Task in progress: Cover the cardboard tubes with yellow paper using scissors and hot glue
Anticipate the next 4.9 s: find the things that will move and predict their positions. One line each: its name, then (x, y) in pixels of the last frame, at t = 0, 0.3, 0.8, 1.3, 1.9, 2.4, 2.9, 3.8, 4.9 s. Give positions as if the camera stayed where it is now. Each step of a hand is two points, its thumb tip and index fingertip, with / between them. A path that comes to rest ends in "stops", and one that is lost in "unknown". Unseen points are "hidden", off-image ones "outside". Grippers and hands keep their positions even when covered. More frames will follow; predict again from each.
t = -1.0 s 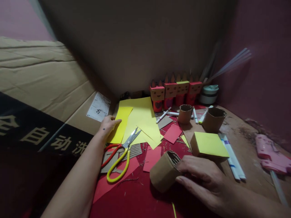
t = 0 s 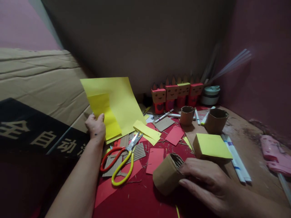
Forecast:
long brown cardboard tube: (168, 174) (168, 174) (169, 173) (170, 173) (166, 148) (158, 160) (161, 156) (164, 154) (167, 151)
small bright yellow paper strip: (105, 116) (96, 110) (97, 111) (90, 105) (118, 118) (117, 125) (111, 124) (137, 133) (137, 133)
large yellow paper sheet: (116, 106) (103, 95) (103, 93) (97, 88) (138, 113) (139, 123) (144, 145) (147, 145) (152, 139)
left hand: (104, 114)/(102, 114) (97, 111)/(93, 112) (99, 113)/(95, 117) (95, 110)/(92, 109) (121, 118)/(122, 112) (115, 121)/(117, 117) (108, 123)/(102, 113) (150, 172)/(158, 155) (154, 164)/(154, 163)
right hand: (183, 180)/(180, 187) (183, 181)/(181, 188) (183, 180)/(184, 185) (184, 183)/(184, 188) (182, 157)/(176, 153) (173, 164)/(165, 162) (174, 160)/(174, 160) (176, 161)/(175, 158) (178, 163)/(177, 157)

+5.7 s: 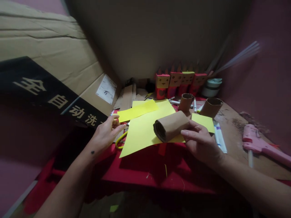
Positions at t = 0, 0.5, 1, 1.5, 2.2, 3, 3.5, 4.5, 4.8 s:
long brown cardboard tube: (171, 127) (166, 134) (171, 130) (175, 131) (175, 132) (165, 126) (163, 128) (158, 129) (161, 133)
small bright yellow paper strip: (138, 111) (132, 112) (132, 110) (147, 107) stops
large yellow paper sheet: (148, 127) (146, 130) (146, 133) (144, 140) (125, 114) (140, 123) (140, 124) (140, 126) (140, 127)
left hand: (126, 124)/(121, 118) (122, 110)/(119, 108) (124, 119)/(121, 117) unknown
right hand: (181, 132)/(179, 123) (176, 137)/(173, 129) (183, 130)/(178, 122) (189, 128)/(182, 120) (188, 130)/(183, 123) (177, 127)/(173, 126) (175, 129)/(171, 128) (173, 134)/(169, 118) (172, 138)/(165, 119)

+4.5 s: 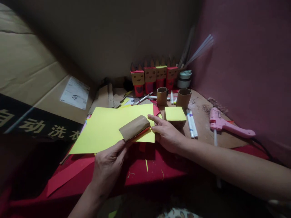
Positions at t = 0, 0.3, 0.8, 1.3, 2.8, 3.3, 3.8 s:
long brown cardboard tube: (135, 128) (138, 131) (139, 134) (141, 134) (139, 135) (135, 134) (140, 133)
large yellow paper sheet: (115, 128) (114, 130) (115, 130) (116, 129) (120, 130) (116, 130) (119, 129)
left hand: (129, 146)/(133, 146) (131, 149)/(131, 149) (132, 150)/(134, 150) (130, 146)/(128, 140) unknown
right hand: (150, 130)/(146, 115) (149, 134)/(142, 117) (155, 138)/(140, 124) (150, 139)/(142, 126) (150, 135)/(146, 114) (147, 127)/(152, 129) (147, 133)/(141, 125)

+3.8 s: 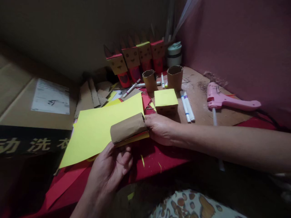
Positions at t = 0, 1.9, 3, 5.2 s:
long brown cardboard tube: (129, 129) (127, 130) (136, 111) (109, 115)
large yellow paper sheet: (102, 130) (100, 137) (88, 124) (59, 123)
scissors with red and yellow handles: hidden hidden (84, 160) (84, 201)
left hand: (123, 144)/(124, 140) (122, 145)/(131, 146) (80, 135)/(77, 143) (95, 216)/(107, 197)
right hand: (136, 127)/(127, 120) (134, 122)/(133, 128) (133, 112)/(126, 101) (106, 117)/(102, 105)

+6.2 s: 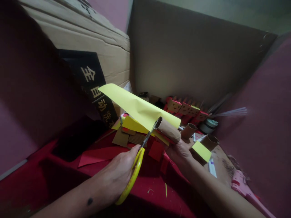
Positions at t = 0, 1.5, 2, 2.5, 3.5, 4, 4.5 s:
long brown cardboard tube: (168, 131) (167, 140) (170, 136) (167, 136) (163, 136) stops
large yellow paper sheet: (141, 110) (146, 123) (145, 123) (144, 120) (146, 123) stops
scissors with red and yellow handles: (140, 154) (141, 156) (132, 157) (124, 158) stops
left hand: (142, 155)/(140, 164) (150, 158)/(143, 174) unknown
right hand: (165, 133)/(166, 120) (165, 141)/(167, 128) (168, 138)/(169, 128) unknown

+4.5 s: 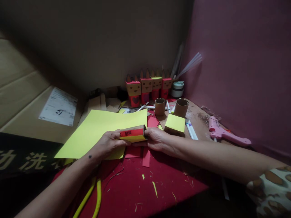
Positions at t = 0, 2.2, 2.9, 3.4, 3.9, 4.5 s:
long brown cardboard tube: (133, 133) (146, 132) (145, 130) (143, 131) (141, 135) (144, 140)
large yellow paper sheet: (104, 132) (122, 133) (120, 133) (120, 135) (119, 138) (118, 148)
scissors with red and yellow handles: (93, 189) hidden hidden (123, 204) (125, 202) hidden

